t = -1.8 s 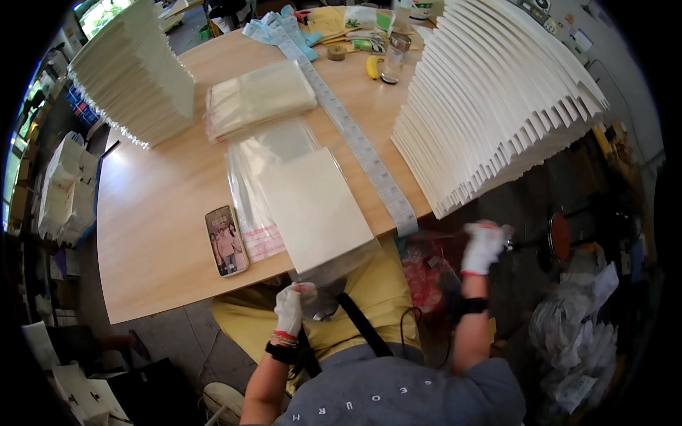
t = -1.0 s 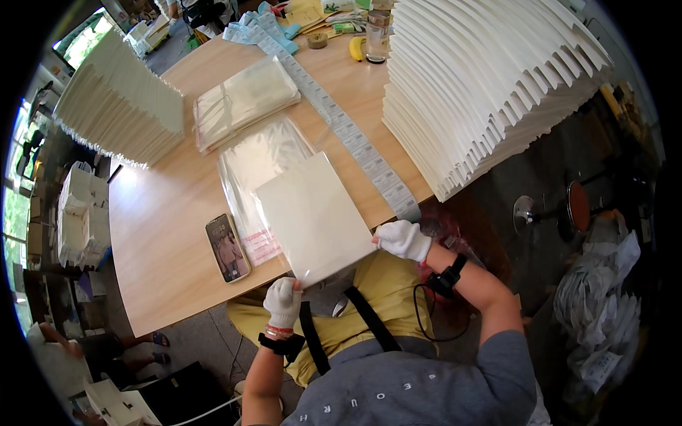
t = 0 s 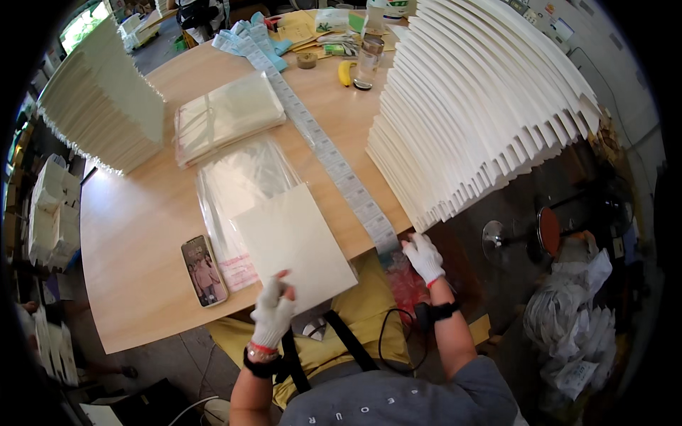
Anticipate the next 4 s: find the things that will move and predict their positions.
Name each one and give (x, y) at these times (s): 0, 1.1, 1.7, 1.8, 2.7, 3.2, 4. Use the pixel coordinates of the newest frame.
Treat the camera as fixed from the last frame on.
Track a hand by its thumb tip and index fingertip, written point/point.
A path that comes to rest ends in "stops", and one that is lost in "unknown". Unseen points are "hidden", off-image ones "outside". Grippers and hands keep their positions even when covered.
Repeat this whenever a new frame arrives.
white booklet in clear plastic bag: (294, 246) (294, 246) (297, 251) (297, 252) (167, 283) (161, 288) (161, 288)
white booklet: hidden hidden hidden hidden (512, 22) (558, 72) (350, 266)
clear plastic bag: hidden hidden hidden hidden (254, 211) (254, 211) (246, 198)
small printed label: hidden (319, 214) (299, 208) (295, 205) (167, 243) (158, 251) (158, 251)
left hand: (289, 293)/(288, 279) (313, 288)/(308, 275) (287, 307)/(287, 304) (285, 308)/(282, 306) (154, 327)/(155, 320) (197, 282)/(188, 263) (256, 230)/(254, 229)
right hand: (405, 240)/(409, 239) (328, 205)/(328, 205) (312, 195)/(321, 186) (326, 197)/(335, 192) (585, 83)/(575, 65) (613, 225)/(621, 200) (422, 262)/(411, 248)

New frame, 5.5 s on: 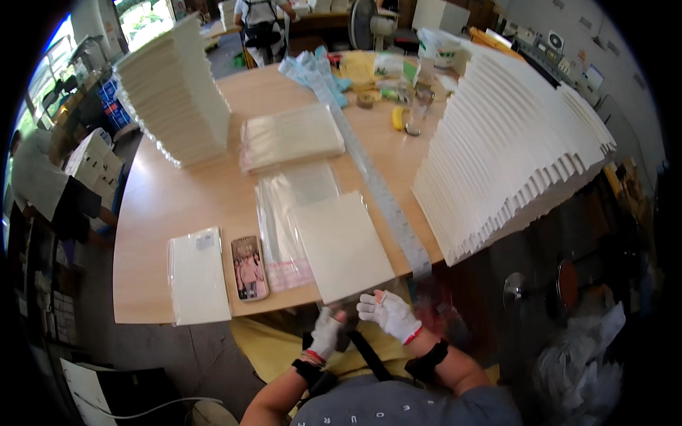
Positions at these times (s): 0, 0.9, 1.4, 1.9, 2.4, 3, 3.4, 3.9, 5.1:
white booklet: (342, 245) (340, 250) (340, 257) (340, 264) (339, 260) (339, 267) (343, 268) (259, 266) (195, 262)
clear plastic bag: (343, 250) (341, 256) (341, 259) (340, 264) (339, 260) (339, 267) (343, 268) (259, 266) (195, 262)
small printed label: hidden hidden hidden hidden (418, 280) (344, 229) (345, 228) (268, 220) (205, 240)
left hand: (341, 313)/(339, 303) (306, 317)/(307, 314) (314, 319)/(312, 318) (314, 308)/(310, 311) (411, 269)/(404, 281) (304, 317)/(298, 312) (327, 317)/(325, 310) (222, 315)/(216, 298) (221, 284)/(213, 262)
right hand: (382, 294)/(374, 292) (452, 308)/(450, 302) (393, 297)/(393, 297) (425, 273)/(432, 274) (430, 284)/(429, 275) (354, 218)/(353, 220) (366, 219)/(375, 211) (307, 297)/(296, 281) (601, 185)/(589, 171)

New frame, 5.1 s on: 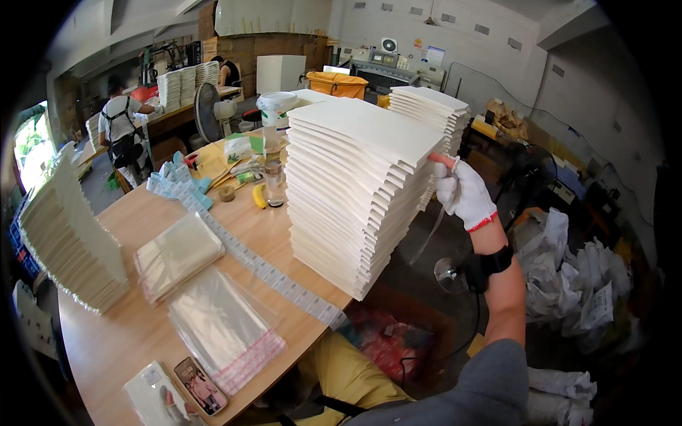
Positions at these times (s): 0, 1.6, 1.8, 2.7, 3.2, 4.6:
white booklet: (156, 398) (166, 410) stops
white booklet: (368, 126) (299, 327) (296, 336) (265, 330) (268, 331) (273, 342)
clear plastic bag: (156, 398) (166, 410) stops
clear plastic bag: (223, 328) (216, 326) (220, 328) (267, 335) (271, 336) (274, 340)
left hand: (185, 408)/(168, 392) (248, 348)/(253, 350) (271, 349)/(279, 338) (285, 391)/(292, 385) (275, 397)/(287, 393) (280, 381)/(277, 383)
right hand: (450, 159)/(432, 156) (346, 333)/(341, 331) (344, 343)/(341, 346) (309, 381)/(308, 383) (381, 295)/(381, 298) (344, 319)/(350, 318)

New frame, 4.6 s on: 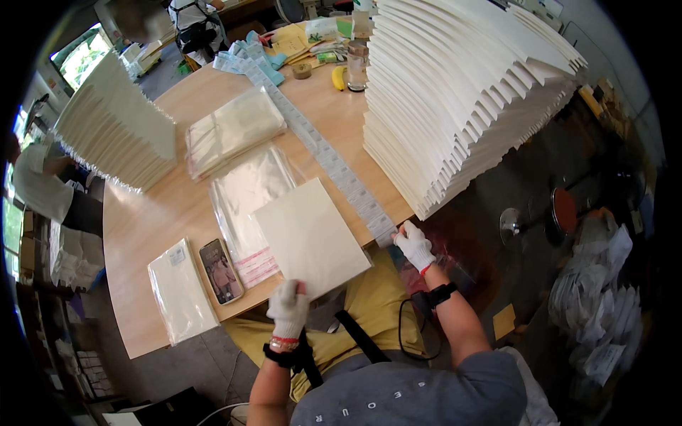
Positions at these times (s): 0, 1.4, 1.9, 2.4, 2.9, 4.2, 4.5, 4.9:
white booklet: (311, 239) (315, 242) (238, 267) (183, 288) stops
white booklet: hidden hidden hidden hidden (473, 6) (441, 131) (344, 256) (343, 242)
clear plastic bag: (311, 239) (315, 242) (238, 267) (183, 288) stops
small printed label: hidden (313, 202) (238, 219) (181, 253) (177, 255) stops
left hand: (304, 285)/(300, 285) (305, 297)/(305, 294) (217, 324)/(207, 308) (187, 320)/(175, 306) (178, 309)/(162, 299) (274, 237)/(272, 236) (270, 241)/(269, 236) (280, 248)/(282, 248)
right hand: (397, 235)/(404, 235) (318, 193)/(325, 184) (286, 284)/(276, 272) (210, 314)/(208, 306) (535, 75)/(535, 48) (525, 200)/(522, 173) (396, 258)/(390, 253) (389, 266)/(385, 259)

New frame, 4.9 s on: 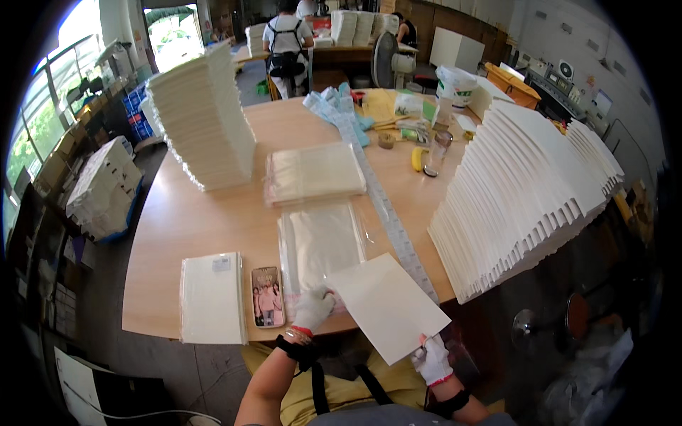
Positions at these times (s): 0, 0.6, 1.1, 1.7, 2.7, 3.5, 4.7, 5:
white booklet: (388, 306) (364, 286) (361, 283) (360, 285) (357, 296) (353, 295) (362, 298) (371, 312)
clear plastic bag: (322, 253) (364, 289) (362, 289) (361, 292) (357, 296) (353, 295) (362, 298) (371, 312)
small printed label: hidden hidden hidden hidden hidden (423, 287) (368, 260) (385, 276)
left hand: (330, 294)/(330, 295) (366, 351)/(367, 347) (331, 345)/(340, 345) (319, 346)/(318, 343) (328, 336)/(323, 338) (417, 317)/(416, 319) (335, 341)/(335, 336) (340, 351)/(341, 343)
right hand: (424, 335)/(422, 329) (387, 330)/(384, 332) (348, 350)/(351, 347) (464, 348)/(465, 345) (434, 311)/(442, 314) (436, 292)/(433, 287) (388, 274)/(393, 273) (403, 289)/(405, 288)

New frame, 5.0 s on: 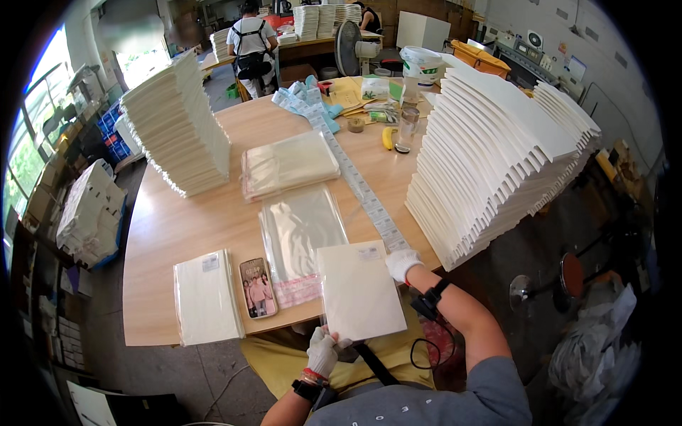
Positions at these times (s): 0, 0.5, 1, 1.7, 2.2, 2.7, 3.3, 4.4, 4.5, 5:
white booklet: (360, 291) (368, 314) (356, 291) (359, 298) (360, 299) (363, 300) (353, 307) (206, 293) stops
clear plastic bag: (360, 291) (368, 314) (356, 291) (359, 298) (360, 299) (363, 300) (353, 307) (206, 293) stops
small printed label: (369, 253) (385, 278) (367, 254) (369, 257) (370, 256) (368, 261) (365, 268) (203, 261) (205, 260) (209, 261)
left hand: (336, 333)/(336, 325) (335, 355)/(335, 349) (324, 312)/(316, 293) (368, 268)/(362, 248) (364, 269)/(364, 248) (368, 273)/(370, 259) (316, 337)/(311, 335) (204, 321)/(194, 303) (215, 328)/(209, 308) (229, 327)/(227, 310)
right hand: (389, 265)/(391, 264) (405, 268)/(408, 268) (385, 271)/(390, 272) (420, 302)/(421, 306) (408, 332)/(410, 331) (435, 310)/(436, 314) (390, 317)/(392, 319) (437, 255)/(433, 247) (535, 196)/(529, 189) (572, 156)/(562, 152)

